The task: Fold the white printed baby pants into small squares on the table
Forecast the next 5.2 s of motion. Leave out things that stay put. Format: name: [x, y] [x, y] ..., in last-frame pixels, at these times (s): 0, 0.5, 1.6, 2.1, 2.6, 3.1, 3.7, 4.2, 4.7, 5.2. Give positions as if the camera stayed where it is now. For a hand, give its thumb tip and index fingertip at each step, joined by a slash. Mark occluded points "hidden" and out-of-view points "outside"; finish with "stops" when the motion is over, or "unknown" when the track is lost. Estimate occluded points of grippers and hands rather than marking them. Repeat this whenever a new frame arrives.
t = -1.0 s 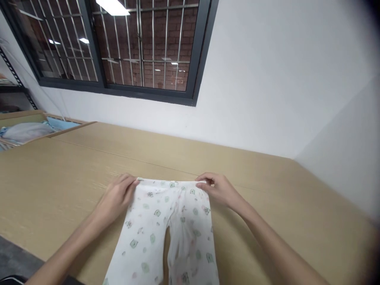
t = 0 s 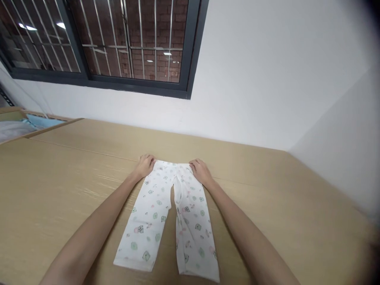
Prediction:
white printed baby pants: [169, 204] [168, 206] [168, 203] [168, 202] [169, 202] [169, 200] [153, 206] [148, 207] [151, 200] [149, 205]
left hand: [154, 160]/[155, 162] [153, 161]/[154, 163] [159, 169]/[158, 161] [171, 170]/[169, 168] [223, 279]/[209, 263] [204, 258]/[212, 251] [134, 254]/[139, 255] [118, 253]/[123, 245] [147, 281]/[151, 255] [147, 279]/[151, 247]
right hand: [191, 164]/[189, 164] [191, 164]/[192, 166] [193, 163]/[192, 165] [193, 164]/[190, 166] [193, 164]/[190, 166] [192, 163]/[190, 163] [163, 151]/[165, 149] [145, 159]/[145, 156] [118, 262]/[110, 235] [146, 183]/[145, 172]

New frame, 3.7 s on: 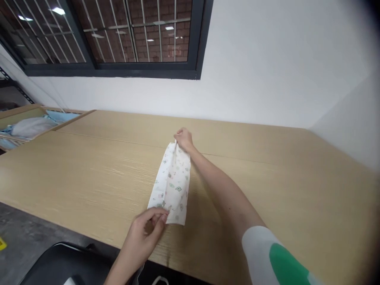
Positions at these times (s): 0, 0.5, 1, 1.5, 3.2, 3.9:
white printed baby pants: [173, 183] [169, 183] [171, 177] [169, 182] [184, 209] [179, 180]
left hand: [164, 215]/[167, 217] [150, 215]/[153, 211] [175, 235]/[176, 218] [174, 234]/[176, 212] [176, 254]/[189, 254] [172, 155]/[172, 159]
right hand: [176, 136]/[178, 134] [161, 143]/[160, 142] [152, 221]/[142, 203] [164, 165]/[161, 155] [206, 269]/[192, 269] [185, 157]/[180, 158]

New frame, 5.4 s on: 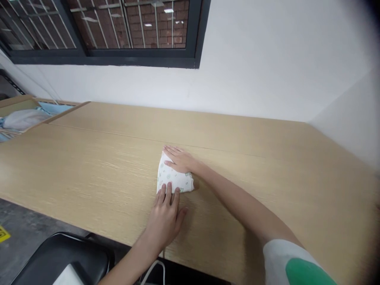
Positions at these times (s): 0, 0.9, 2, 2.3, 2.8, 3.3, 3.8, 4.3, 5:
white printed baby pants: [174, 174] [173, 162] [174, 159] [174, 159] [175, 158] [185, 160] [186, 166] stops
left hand: [181, 206]/[180, 188] [165, 174]/[164, 171] [177, 167]/[177, 153] [177, 169]/[167, 152] [172, 167]/[172, 156] [178, 161]/[176, 156] [184, 171]/[179, 164] [192, 190]/[192, 178] [191, 190]/[193, 178]
right hand: [165, 163]/[163, 150] [185, 169]/[182, 168] [178, 162]/[173, 151] [178, 163]/[179, 150] [185, 165]/[177, 153] [192, 149]/[191, 137] [189, 147]/[187, 140] [174, 176]/[170, 179] [186, 160]/[180, 152]

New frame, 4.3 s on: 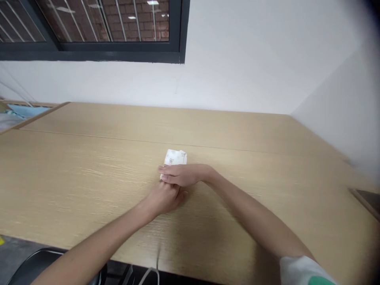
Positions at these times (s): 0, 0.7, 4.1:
white printed baby pants: [175, 165] [174, 167] [122, 233]
left hand: [182, 191]/[182, 178] [180, 190]/[182, 178] [22, 204]/[32, 203]
right hand: [161, 178]/[157, 182] [174, 160]/[168, 151] [159, 183]/[144, 178]

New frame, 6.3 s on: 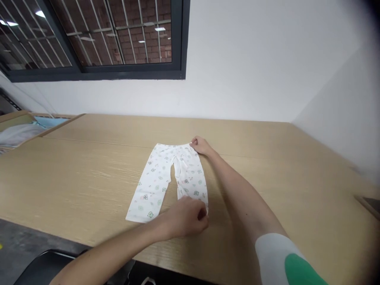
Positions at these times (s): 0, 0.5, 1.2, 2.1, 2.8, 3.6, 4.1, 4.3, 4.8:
white printed baby pants: [170, 177] [161, 183] [154, 184] [154, 182] [156, 183] [158, 198] [159, 180] [162, 175] [159, 172]
left hand: [205, 218]/[203, 224] [156, 212]/[159, 213] [128, 216]/[132, 213] [151, 240]/[149, 216] [156, 239]/[151, 217] [145, 247]/[155, 243] [149, 159]/[150, 163] [152, 153]/[153, 157] [173, 204]/[170, 188]
right hand: [191, 144]/[192, 143] [173, 137]/[175, 133] [154, 141]/[155, 139] [142, 183]/[138, 172] [157, 154]/[156, 146] [167, 256]/[157, 248] [169, 162]/[163, 157] [169, 154]/[165, 153] [147, 174]/[140, 163]

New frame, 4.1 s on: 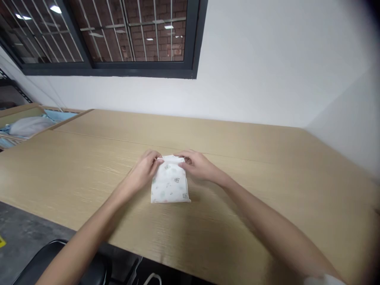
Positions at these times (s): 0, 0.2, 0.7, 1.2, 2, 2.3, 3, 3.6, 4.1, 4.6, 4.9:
white printed baby pants: [170, 180] [171, 174] [169, 172] [169, 173] [170, 176] [170, 174] [169, 164] stops
left hand: [161, 158]/[162, 162] [162, 152]/[162, 156] [183, 205]/[179, 188] [185, 216]/[177, 191] [174, 204]/[172, 187] [158, 192]/[161, 193] unknown
right hand: [180, 162]/[174, 157] [178, 154]/[174, 152] [159, 173]/[151, 162] [157, 190]/[149, 180] [163, 161]/[160, 151] [178, 197]/[174, 181] [179, 159]/[179, 161] [181, 152]/[184, 146] [164, 167]/[165, 154] [172, 168]/[172, 154] [172, 169]/[173, 156]

